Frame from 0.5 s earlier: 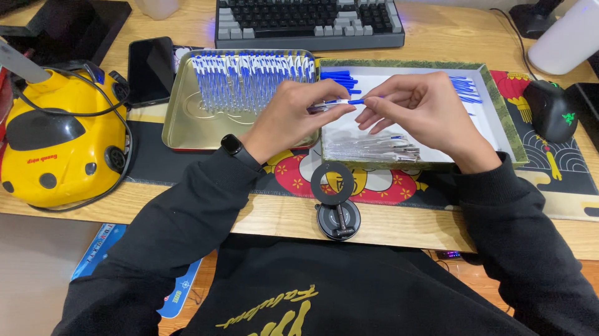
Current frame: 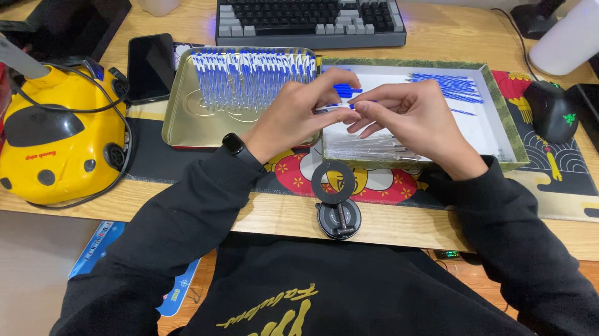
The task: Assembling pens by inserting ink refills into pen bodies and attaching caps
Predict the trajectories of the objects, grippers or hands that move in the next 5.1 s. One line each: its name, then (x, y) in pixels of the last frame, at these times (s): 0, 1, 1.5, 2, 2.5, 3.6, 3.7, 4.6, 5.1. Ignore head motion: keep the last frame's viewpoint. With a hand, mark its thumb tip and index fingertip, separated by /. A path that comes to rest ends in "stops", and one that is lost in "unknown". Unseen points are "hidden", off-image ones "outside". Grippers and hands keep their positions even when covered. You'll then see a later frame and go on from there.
clear pen body with white clip: (328, 108) (337, 100) (334, 97) (332, 94) (333, 97) (337, 103) (337, 103) (342, 105) (339, 91)
blue pen cap piece: (358, 106) (374, 97) (378, 91) (374, 91) (379, 92) (368, 99) (367, 99) (371, 108) (369, 89)
left hand: (352, 114)/(359, 85) (355, 104)/(365, 97) (353, 101)/(357, 90) (351, 100)/(351, 89) (351, 97)/(361, 85) (354, 104)/(375, 93) (352, 104)/(375, 93) (356, 116)/(351, 117) (346, 99)/(356, 91)
right hand: (360, 108)/(350, 107) (368, 103)/(361, 95) (370, 97)/(356, 88) (384, 85)/(364, 88) (372, 98)/(363, 88) (371, 98)/(365, 105) (370, 98)/(365, 104) (375, 108)/(350, 99) (376, 88)/(364, 87)

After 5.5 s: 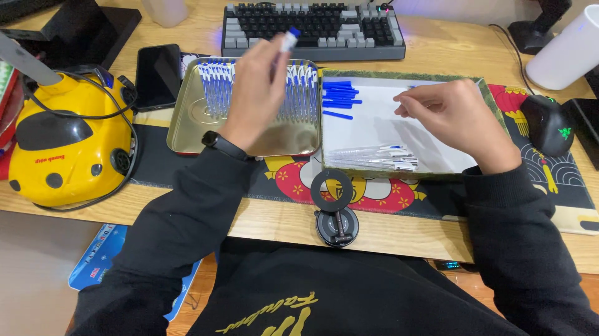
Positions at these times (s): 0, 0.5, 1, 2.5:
clear pen body with white clip: (279, 58) (186, 53) hidden hidden
left hand: (288, 56)/(293, 43) (184, 72)/(195, 71) (195, 83)/(202, 78) (195, 77)/(199, 80)
right hand: (401, 100)/(399, 110) (400, 110)/(401, 125) (400, 115)/(403, 125) (422, 122)/(417, 111)

